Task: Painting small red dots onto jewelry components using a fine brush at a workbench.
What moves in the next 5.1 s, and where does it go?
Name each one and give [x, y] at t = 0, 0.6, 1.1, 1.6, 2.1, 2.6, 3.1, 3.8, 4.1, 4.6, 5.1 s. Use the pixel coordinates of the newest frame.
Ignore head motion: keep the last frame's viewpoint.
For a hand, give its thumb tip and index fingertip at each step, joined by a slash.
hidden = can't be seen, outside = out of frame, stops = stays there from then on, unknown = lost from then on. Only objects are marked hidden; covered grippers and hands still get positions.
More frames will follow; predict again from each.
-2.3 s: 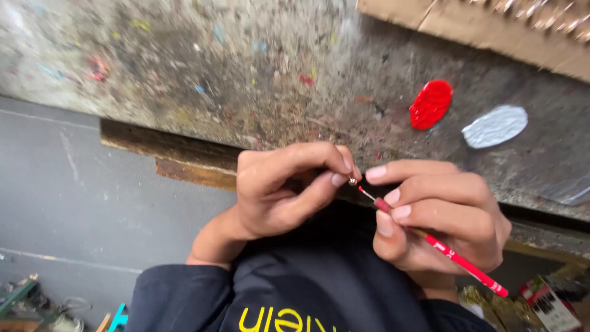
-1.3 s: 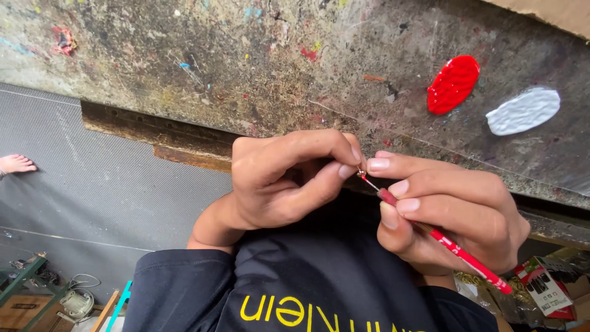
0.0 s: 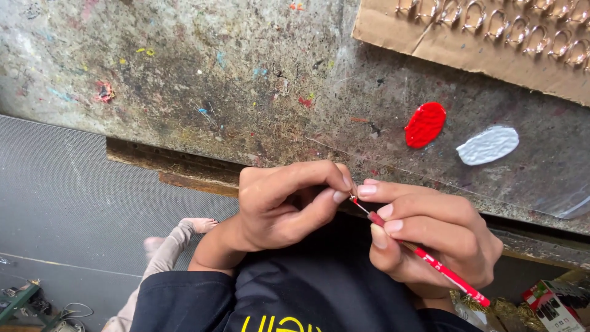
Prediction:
red fine-tipped paint brush: [421, 254] [422, 254] [419, 252] [420, 254] [418, 255] [415, 254] [475, 218] [466, 211] [463, 214] [424, 254] [416, 250]
right hand: [377, 226]/[395, 224] [376, 227]/[395, 225] [375, 227]/[395, 225] [375, 229]/[397, 225] [374, 229]/[395, 227] [373, 229]/[391, 227] [441, 172]/[458, 187] [433, 164]/[448, 183] [429, 169]/[446, 186] [376, 223]/[396, 226] [369, 223]/[387, 220]

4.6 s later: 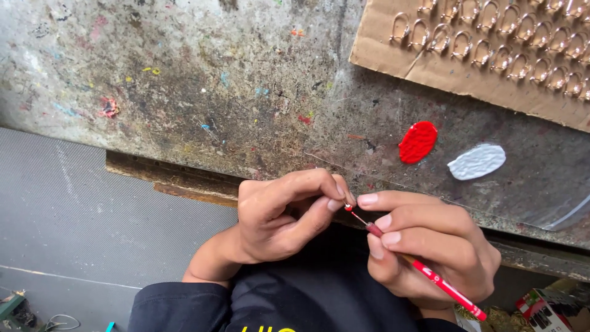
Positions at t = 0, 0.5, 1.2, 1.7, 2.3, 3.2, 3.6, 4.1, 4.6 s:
red fine-tipped paint brush: [418, 266] [410, 261] [410, 263] [416, 264] [457, 226] [417, 266] [408, 261] stops
right hand: [371, 235]/[390, 238] [365, 235]/[383, 232] [367, 239]/[386, 235] [373, 237]/[394, 236] [428, 183]/[445, 199] [375, 236]/[397, 236] [367, 231]/[389, 231] stops

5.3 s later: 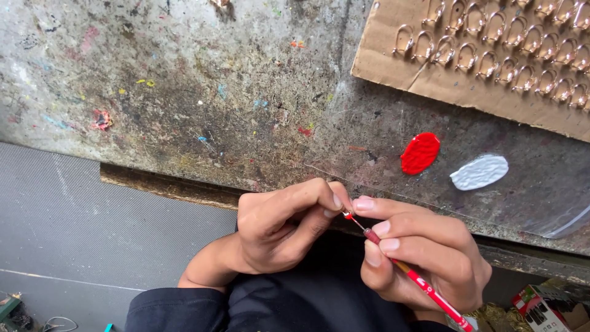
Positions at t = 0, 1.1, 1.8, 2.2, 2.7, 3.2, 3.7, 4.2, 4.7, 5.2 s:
red fine-tipped paint brush: [412, 275] [410, 276] [409, 277] [408, 275] [408, 276] [409, 276] [410, 277] [410, 277] [440, 323] outside
small rose-gold jewelry loop: [348, 214] [346, 214] [348, 213] [349, 213] [348, 213] [347, 214] [346, 216] [345, 216] [351, 233] [364, 260]
left hand: [330, 210]/[333, 204] [328, 210]/[331, 205] [328, 211]/[334, 208] [328, 211]/[334, 207] [326, 209]/[332, 206] [326, 211]/[330, 206] [325, 213]/[330, 208] [325, 212]/[331, 207] [329, 225]/[338, 225] [349, 248]/[357, 259]
right hand: [367, 245]/[391, 243] [368, 246]/[390, 246] [369, 246]/[391, 245] [368, 246]/[390, 242] [369, 248]/[391, 244] [368, 247]/[391, 245] [369, 246]/[389, 246] [370, 246]/[390, 246] [406, 295]/[429, 295] [483, 318]/[499, 315]

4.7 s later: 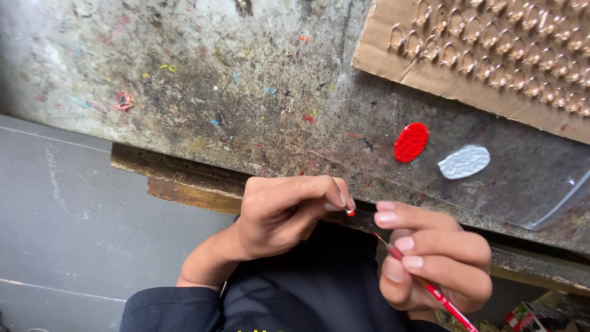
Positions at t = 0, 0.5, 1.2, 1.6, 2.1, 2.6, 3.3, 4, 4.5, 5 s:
red fine-tipped paint brush: [429, 287] [490, 318] [497, 308] [501, 303] [504, 305] [493, 299] [481, 295] [440, 308] [433, 306] [414, 296]
small rose-gold jewelry loop: [349, 211] [361, 236] outside outside outside outside stops
small rose-gold jewelry loop: hidden outside hidden hidden hidden hidden [261, 5] [409, 280] [380, 267] [369, 265]
small rose-gold jewelry loop: hidden outside hidden hidden hidden hidden [259, 2] [397, 260] [372, 253] [361, 250]
left hand: [329, 201]/[338, 203] [347, 221]/[354, 232] outside outside outside outside [260, 26]/outside [388, 282]/[404, 275] [380, 275]/[379, 263] [373, 274]/[359, 257]
right hand: [399, 263]/[420, 263] [470, 296]/[485, 295] [475, 278]/[480, 281] [477, 274]/[486, 281] [482, 275]/[490, 280] [475, 271]/[483, 278] [467, 266]/[474, 270] [380, 293]/[417, 261] [383, 273]/[402, 273] [373, 262]/[382, 259]

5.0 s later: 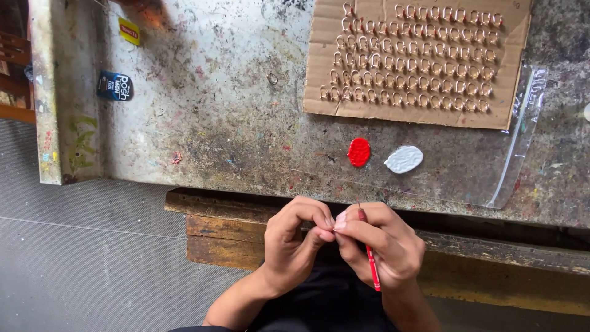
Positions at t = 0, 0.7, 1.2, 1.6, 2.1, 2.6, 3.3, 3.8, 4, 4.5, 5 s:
red fine-tipped paint brush: [369, 249] [360, 251] [356, 250] [355, 250] [369, 244] [360, 247] [256, 163] [420, 219] [399, 204] [391, 199] [390, 198]
small rose-gold jewelry loop: [333, 231] [327, 238] [325, 239] [325, 239] [334, 240] [330, 234] [252, 210] [320, 225] [329, 222] [325, 215] [326, 213]
small rose-gold jewelry loop: [335, 231] [333, 239] [331, 240] [331, 241] [339, 243] [336, 238] [244, 142] [254, 154] stops
left hand: [330, 230]/[327, 229] [323, 237]/[323, 235] [323, 235]/[321, 236] [322, 237]/[318, 237] [331, 230]/[325, 239] [328, 230]/[323, 233] [240, 208]/[243, 205] [314, 224]/[319, 222] [327, 223]/[322, 223] [321, 214]/[318, 213] [320, 212]/[318, 211]
right hand: [337, 230]/[340, 224] [334, 237]/[334, 234] [336, 237]/[330, 235] [339, 236]/[329, 234] [341, 234]/[340, 234] [337, 237]/[338, 231] [257, 152]/[241, 134] [398, 199]/[414, 202] [381, 184]/[391, 191] [374, 179]/[381, 186] [375, 180]/[382, 185]

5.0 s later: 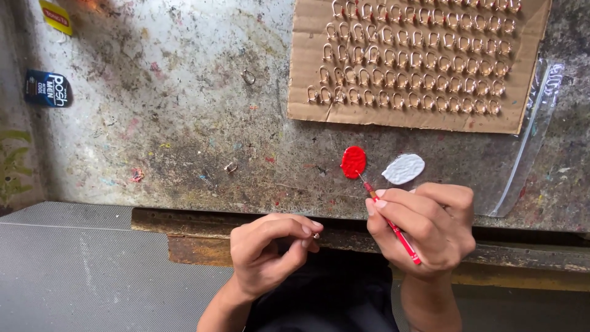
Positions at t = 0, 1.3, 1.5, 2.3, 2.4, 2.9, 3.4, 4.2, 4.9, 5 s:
red fine-tipped paint brush: [389, 219] [361, 250] [360, 250] [359, 248] stops
small rose-gold jewelry loop: [316, 236] [310, 219] stops
left hand: [309, 234]/[307, 235] [302, 216]/[301, 210] stops
right hand: [371, 197]/[380, 205] [328, 228]/[338, 233] [327, 228]/[337, 234] [327, 227]/[338, 231] [325, 231]/[337, 232] [325, 230]/[337, 231] [324, 231]/[336, 232] stops

